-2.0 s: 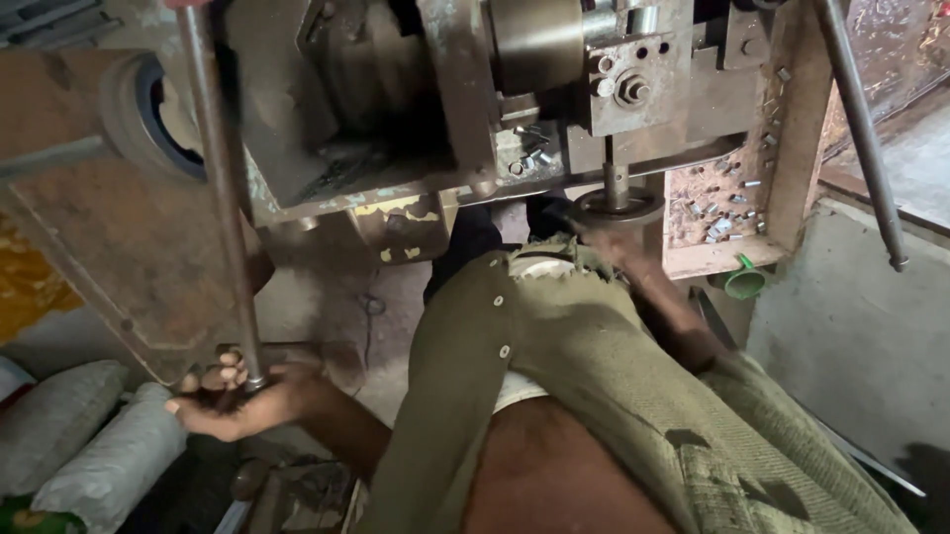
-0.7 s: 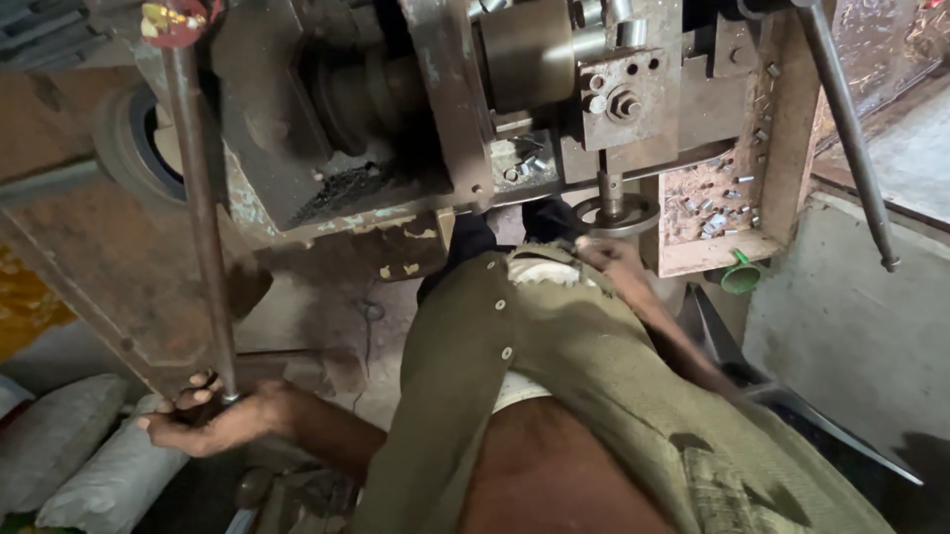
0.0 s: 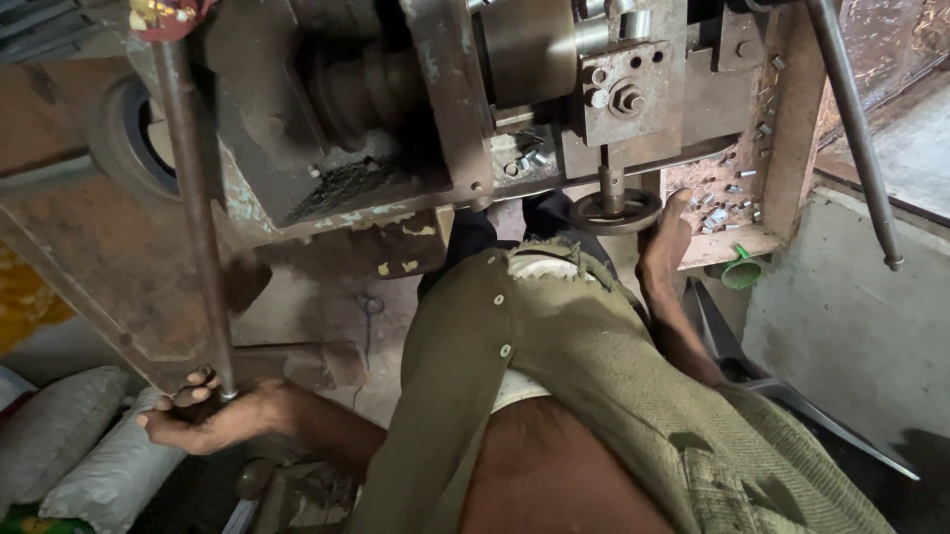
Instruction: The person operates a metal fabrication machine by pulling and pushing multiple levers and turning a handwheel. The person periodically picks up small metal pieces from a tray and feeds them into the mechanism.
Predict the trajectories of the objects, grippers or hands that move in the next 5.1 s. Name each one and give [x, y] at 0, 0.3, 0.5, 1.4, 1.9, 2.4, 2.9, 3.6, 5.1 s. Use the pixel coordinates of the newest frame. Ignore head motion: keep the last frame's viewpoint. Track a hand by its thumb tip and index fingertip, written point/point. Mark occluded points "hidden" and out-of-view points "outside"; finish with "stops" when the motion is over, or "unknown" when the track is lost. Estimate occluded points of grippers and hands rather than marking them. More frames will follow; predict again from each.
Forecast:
long metal lever with red hub: [197, 208] [197, 204] [200, 204] [223, 199] [209, 200] [213, 200] [210, 200] [202, 188] [206, 196]
left hand: [142, 427]/[179, 400] [141, 424]/[178, 400] [143, 426]/[187, 403] [226, 390]/[177, 420] [148, 421]/[175, 391] [156, 419]/[183, 389] [154, 422]/[173, 388] [149, 416]/[176, 383] [150, 413]/[182, 386]
right hand: [686, 198]/[662, 237] [689, 190]/[665, 230] [673, 198]/[637, 231] [640, 181]/[625, 170] [629, 209]/[624, 198] [687, 200]/[660, 210] [699, 189]/[671, 227] [642, 218]/[626, 228] [692, 192]/[661, 228]

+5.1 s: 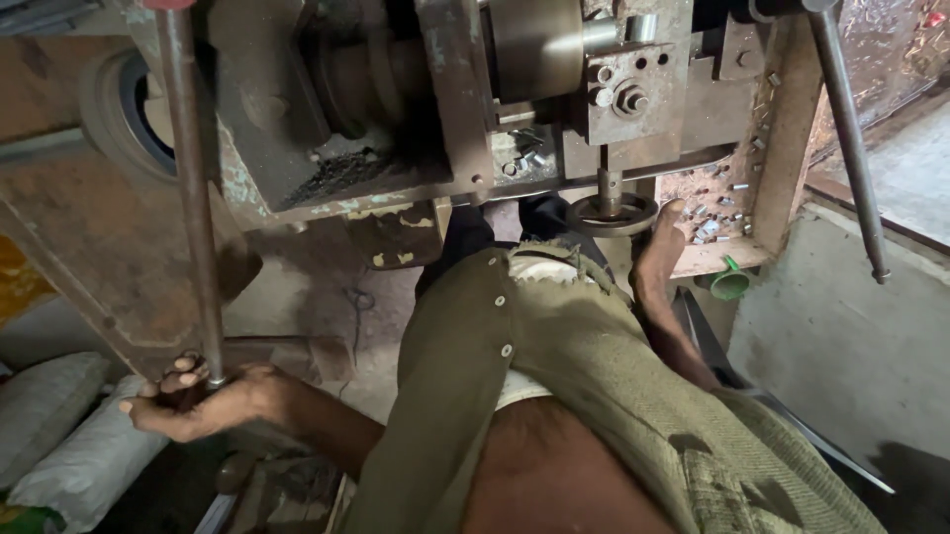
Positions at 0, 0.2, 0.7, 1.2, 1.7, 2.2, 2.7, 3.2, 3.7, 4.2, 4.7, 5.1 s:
long metal lever with red hub: [194, 190] [197, 190] [214, 186] [215, 190] [221, 191] [207, 190] [203, 192] [198, 190] [196, 189] [202, 186] stops
left hand: [125, 412]/[160, 385] [126, 412]/[158, 382] [137, 398]/[158, 372] [174, 391]/[144, 396] [230, 377]/[164, 409] [132, 415]/[160, 383] [130, 416]/[165, 389] [129, 413]/[164, 391] [126, 409]/[155, 386] [171, 401]/[137, 404] [125, 411]/[163, 387] [136, 412]/[159, 382]
right hand: [679, 207]/[648, 241] [684, 206]/[659, 244] [579, 227]/[583, 224] [581, 231]/[570, 219] [585, 228]/[581, 213] [643, 231]/[630, 226] [667, 218]/[631, 216] [688, 205]/[660, 239] [559, 227]/[577, 230] [581, 219]/[579, 218] [615, 251]/[596, 245] [618, 225]/[607, 241]

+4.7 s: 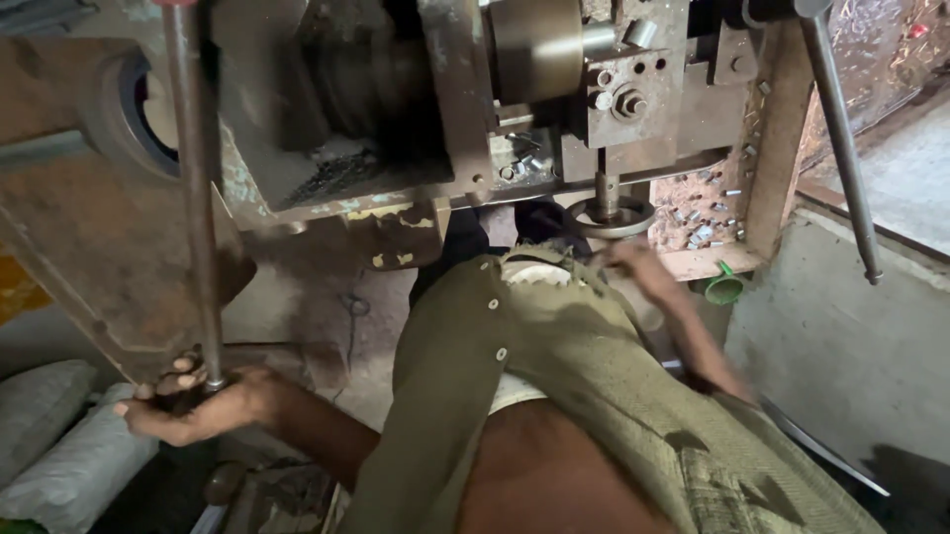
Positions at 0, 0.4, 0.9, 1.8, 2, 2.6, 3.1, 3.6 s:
long metal lever with red hub: [196, 190] [201, 193] [201, 185] [199, 182] [210, 187] [202, 190] [199, 189] [214, 177]
left hand: [121, 413]/[159, 388] [132, 414]/[155, 383] [129, 414]/[153, 380] [132, 416]/[149, 379] [174, 404]/[149, 401] [129, 415]/[161, 386] [130, 412]/[157, 379] [213, 353]/[163, 394]
right hand: [611, 250]/[593, 245] [615, 225]/[604, 240] [680, 202]/[645, 232] [626, 235]/[614, 241] [581, 234]/[570, 224] [623, 229]/[615, 221] [604, 215]/[602, 212] [630, 223]/[624, 206]

